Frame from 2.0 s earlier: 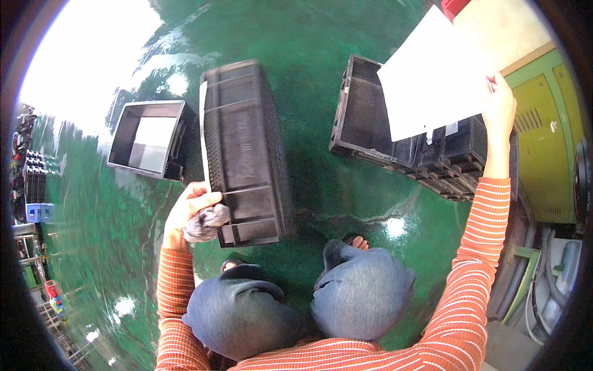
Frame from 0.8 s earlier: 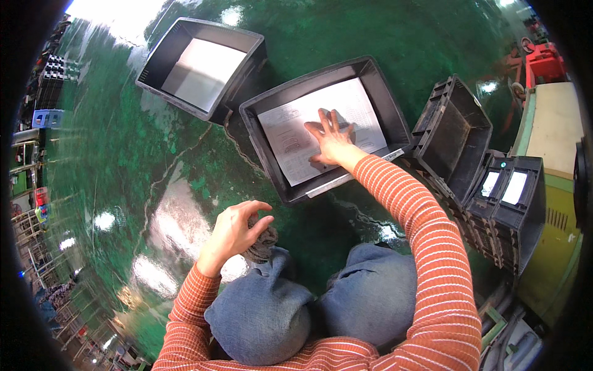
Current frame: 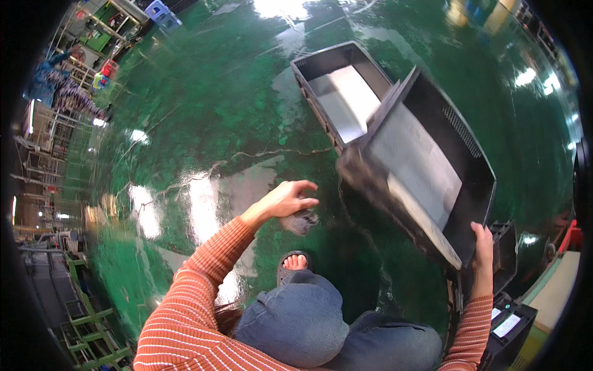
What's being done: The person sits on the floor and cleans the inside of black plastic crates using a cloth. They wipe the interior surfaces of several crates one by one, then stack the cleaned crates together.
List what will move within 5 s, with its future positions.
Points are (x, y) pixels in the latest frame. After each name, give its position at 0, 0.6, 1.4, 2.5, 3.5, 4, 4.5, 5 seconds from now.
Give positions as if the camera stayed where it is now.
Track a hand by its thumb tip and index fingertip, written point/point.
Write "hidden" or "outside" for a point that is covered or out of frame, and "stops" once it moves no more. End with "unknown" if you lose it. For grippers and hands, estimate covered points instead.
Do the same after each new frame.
black plastic crate with long white tape strip: (419, 172) (369, 98) (354, 77) (363, 73) stops
white paper sheet with faint print: (415, 167) (368, 103) (354, 72) (357, 69) stops
grey cleaning cloth: (298, 221) (344, 174) (328, 154) (399, 241) (415, 233) (414, 231) (417, 235) (419, 240)
black plastic crate with white label: (510, 332) (510, 332) (510, 332) (515, 351) (466, 238) (468, 237) (470, 241) (471, 244)
white paper label: (506, 326) (506, 326) (506, 326) (521, 338) (467, 237) (469, 235) (474, 236) (480, 238)
left hand: (315, 203)/(315, 188) (351, 158)/(330, 132) (342, 138)/(329, 127) (429, 230)/(421, 230) (464, 229)/(450, 222) (471, 227)/(454, 218) (472, 232)/(457, 223) (476, 237)/(456, 230)
right hand: (473, 225)/(470, 219) (404, 137)/(400, 146) (373, 108)/(388, 113) (507, 353)/(506, 356) (493, 257)/(501, 248) (458, 274)/(463, 267) (451, 264)/(461, 255) (458, 261)/(462, 258)

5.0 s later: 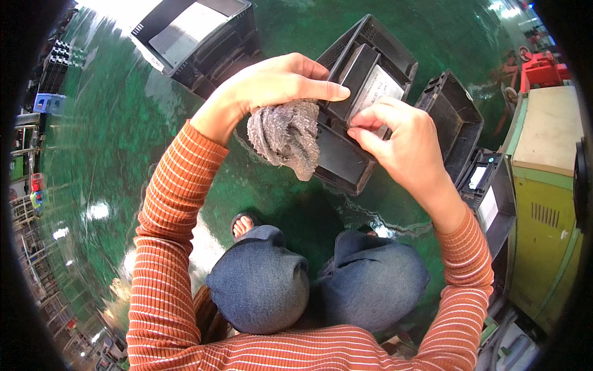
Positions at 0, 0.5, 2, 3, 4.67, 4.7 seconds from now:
grey cleaning cloth: (285, 136) (289, 137) (293, 142) (284, 149) (346, 166) (347, 163)
black plastic crate with white label: (357, 104) (358, 108) (358, 96) (368, 102) (376, 49) (376, 49)
white paper label: (378, 95) (380, 97) (376, 79) (448, 78) (527, 98) (516, 91)
left hand: (353, 93)/(335, 101) (349, 95)/(331, 105) (360, 93)/(350, 81) (359, 106)/(355, 97) (388, 85)/(386, 93) (386, 83)/(383, 90)
right hand: (359, 132)/(364, 127) (363, 127)/(368, 126) (381, 121)/(382, 122) (464, 84)/(456, 84) (413, 112)/(419, 115) (412, 113)/(414, 112)

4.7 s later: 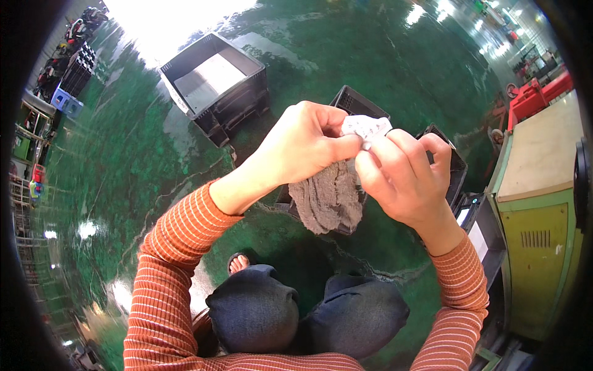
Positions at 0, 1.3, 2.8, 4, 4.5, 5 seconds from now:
grey cleaning cloth: (326, 198) (274, 242) (278, 244) (289, 245) (300, 239) (277, 243)
white paper label: (366, 129) (335, 202) (334, 197) (343, 188) (345, 178) (328, 182)
left hand: (353, 140)/(353, 146) (317, 206)/(316, 199) (316, 201)/(317, 194) (333, 198)/(332, 197) (332, 185)/(327, 183) (315, 191)/(317, 179)
right hand: (371, 159)/(367, 157) (364, 135)/(364, 130) (371, 140)/(369, 126) (360, 177)/(366, 169) (347, 177)/(388, 123) (338, 185)/(337, 173)

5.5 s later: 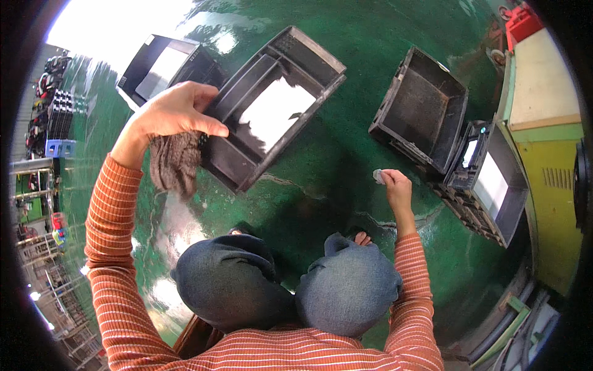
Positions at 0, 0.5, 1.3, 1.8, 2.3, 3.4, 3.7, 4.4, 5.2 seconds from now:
grey cleaning cloth: (175, 162) (222, 146) (373, 45) (402, 10) (297, 123) (339, 101) (317, 144) (277, 116) (335, 103)
black plastic crate with white label: (269, 109) (296, 123) (291, 128) (287, 121) (281, 120) (289, 118) stops
left hand: (227, 135)/(210, 117) (241, 166)/(249, 161) (236, 161)/(219, 152) (246, 146)/(227, 138) (239, 142)/(227, 140) (241, 138)/(232, 136) (243, 137)/(233, 134) (242, 132)/(234, 130) (243, 130)/(234, 127)
right hand: (384, 174)/(382, 173) (409, 157)/(411, 143) (379, 3)/(391, 6) outside (285, 158)/(284, 135) (342, 110)/(340, 108) (309, 162)/(305, 160) (266, 130)/(262, 128) (340, 108)/(334, 109)

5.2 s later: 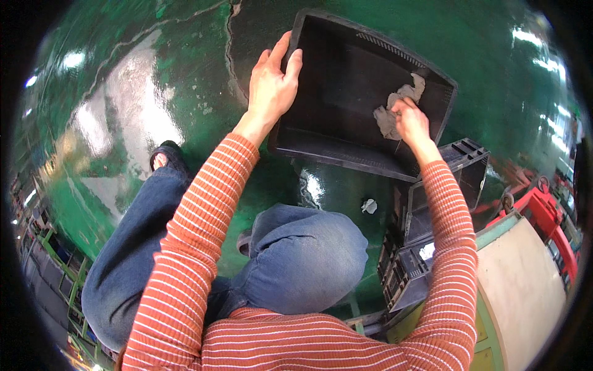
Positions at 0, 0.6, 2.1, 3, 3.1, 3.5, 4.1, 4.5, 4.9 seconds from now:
grey cleaning cloth: (398, 108) (287, 134) (402, 156) (415, 161) (433, 192) (420, 194) (355, 240) (300, 263) (150, 191)
black plastic crate with white label: (363, 96) (369, 93) (357, 98) (349, 72) (367, 86) (364, 93) stops
plain white paper sheet: (422, 277) (422, 277) (422, 277) (422, 277) (422, 277) (416, 264) (431, 275) (471, 300) (411, 114)
left hand: (300, 53)/(289, 33) (285, 45)/(295, 36) (297, 54)/(283, 42) (295, 46)/(278, 19) (377, 82)/(367, 37) (469, 183)/(451, 180) (412, 253)/(376, 196) (327, 305)/(330, 205) (117, 175)/(176, 141)
right hand: (397, 116)/(391, 110) (267, 133)/(267, 129) (428, 161)/(430, 154) (428, 161)/(428, 163) (445, 192)/(451, 190) (413, 253)/(425, 247) (426, 276)/(426, 270) (463, 305)/(466, 292) (371, 114)/(386, 97)

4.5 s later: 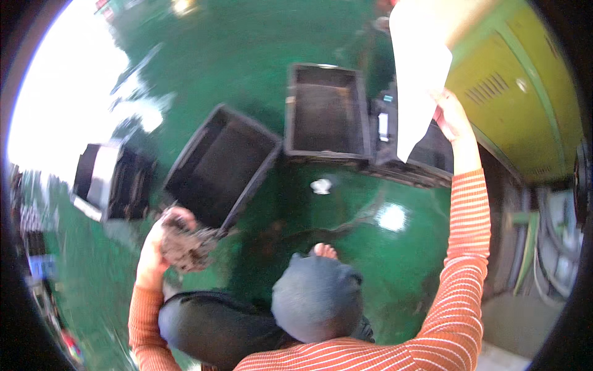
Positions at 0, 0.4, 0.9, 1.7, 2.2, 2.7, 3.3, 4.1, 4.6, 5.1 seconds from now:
grey cleaning cloth: (188, 246) (163, 286) (177, 298) (168, 293) (163, 289) (165, 300) (136, 232) (147, 273) (190, 217) (172, 250)
black plastic crate with white label: (222, 169) (222, 169) (222, 169) (242, 164) (139, 159) (82, 183) (78, 198) (79, 170) stops
plain white paper sheet: (419, 79) (210, 157) (235, 165) (236, 171) (123, 164) (80, 191) (75, 194) hidden hidden hidden
black plastic crate with round green sticker: (412, 134) (412, 134) (412, 134) (412, 134) (412, 134) (412, 134) (412, 134) (429, 140) (452, 102) (220, 124)
left hand: (163, 235)/(189, 222) (141, 278)/(161, 264) (155, 292)/(170, 281) (144, 282)/(160, 276) (143, 277)/(156, 271) (148, 291)/(157, 283) (126, 221)/(112, 216) (143, 251)/(146, 245) (194, 192)/(204, 188) (164, 221)/(163, 210)
right hand: (434, 89)/(422, 86) (215, 178)/(211, 165) (236, 199)/(226, 170) (266, 118)/(277, 103) (184, 112)/(191, 118) (98, 155)/(109, 156) (86, 172)/(95, 170) (388, 143)/(416, 127) (483, 136)/(481, 118) (315, 136)/(301, 112)

